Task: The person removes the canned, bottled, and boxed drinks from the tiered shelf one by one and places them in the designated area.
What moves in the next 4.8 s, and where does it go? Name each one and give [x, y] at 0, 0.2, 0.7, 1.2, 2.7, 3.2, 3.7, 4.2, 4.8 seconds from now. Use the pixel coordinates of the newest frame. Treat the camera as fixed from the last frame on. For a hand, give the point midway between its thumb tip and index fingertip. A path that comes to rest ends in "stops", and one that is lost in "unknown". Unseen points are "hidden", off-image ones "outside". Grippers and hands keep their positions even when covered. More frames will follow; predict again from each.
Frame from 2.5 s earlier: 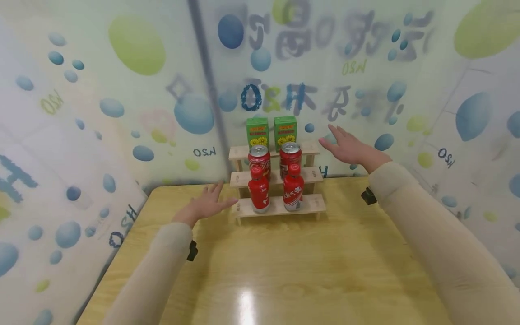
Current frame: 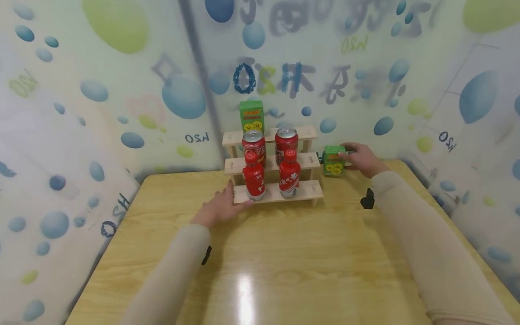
green drink carton: [252, 117] [252, 117] [252, 117] [252, 117] [250, 118] [252, 118] [293, 85] [363, 119] [368, 156]
right hand: [336, 149] [340, 148] [341, 148] [331, 105] [246, 102] [249, 104] [294, 70] [365, 100] [373, 139]

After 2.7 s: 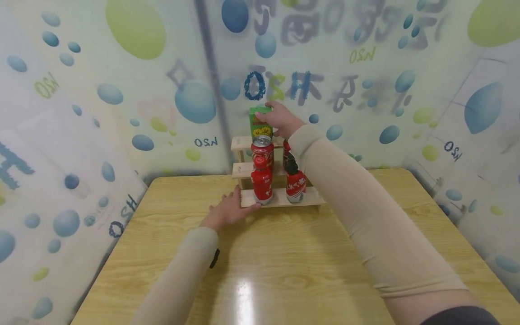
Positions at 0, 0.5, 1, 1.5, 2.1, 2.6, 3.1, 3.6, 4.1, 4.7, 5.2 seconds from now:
green drink carton: [261, 123] [263, 123] [306, 92] [373, 127] [376, 162] [372, 168] stops
right hand: [256, 108] [259, 110] [304, 79] [372, 108] [379, 147] [376, 152] unknown

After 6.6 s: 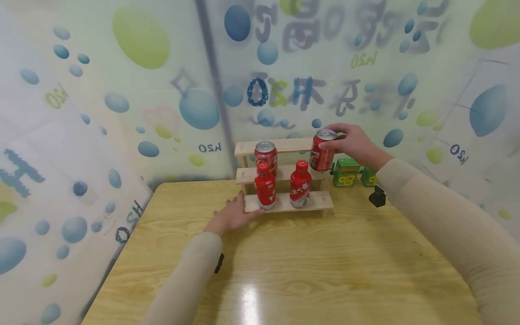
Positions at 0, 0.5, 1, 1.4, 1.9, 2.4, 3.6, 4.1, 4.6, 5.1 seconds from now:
red drink can: [323, 151] [344, 153] [351, 177] [349, 188] [349, 188] [350, 188] [351, 193] stops
right hand: [317, 136] [339, 139] [346, 163] [346, 176] [347, 176] [349, 176] [300, 123] [263, 136] [255, 147] [255, 140]

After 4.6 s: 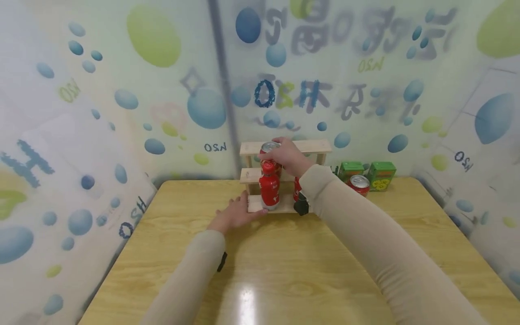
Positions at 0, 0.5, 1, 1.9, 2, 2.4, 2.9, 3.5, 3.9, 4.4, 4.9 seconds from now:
red and yellow cola can: [271, 156] [271, 153] [281, 146] [312, 145] [316, 145] [347, 143] [387, 158] [392, 183] [387, 191] stops
right hand: [261, 147] [261, 141] [272, 130] [306, 130] [310, 129] [341, 125] [384, 140] [388, 167] [383, 176] [384, 179] [381, 180]

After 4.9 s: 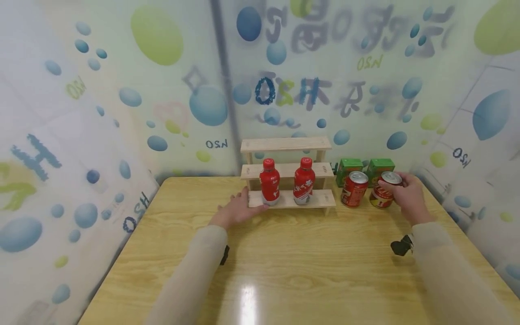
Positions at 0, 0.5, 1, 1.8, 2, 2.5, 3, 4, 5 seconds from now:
red and white bottle: [304, 182] [304, 182] [304, 182] [303, 183] [302, 183] [305, 180] [327, 182] [364, 205] [363, 209]
right hand: [380, 177] [391, 158] [318, 157] [301, 174] [301, 174] [304, 172] [328, 174] [365, 198] [359, 186]

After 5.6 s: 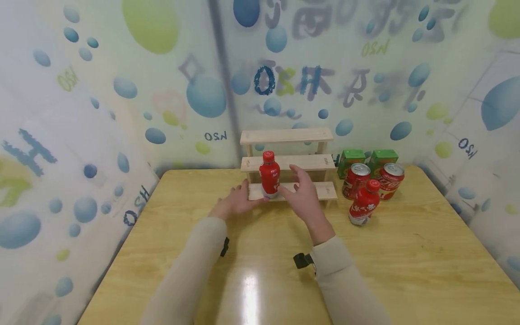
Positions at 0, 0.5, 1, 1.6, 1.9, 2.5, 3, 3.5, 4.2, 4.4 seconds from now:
red and white bottle: [270, 175] [270, 175] [271, 176] [275, 176] [274, 178] [282, 182] [296, 178] [328, 166] [404, 137] [413, 143]
right hand: [281, 175] [268, 171] [266, 169] [270, 170] [270, 171] [278, 176] [293, 171] [331, 156] [409, 123] [419, 127]

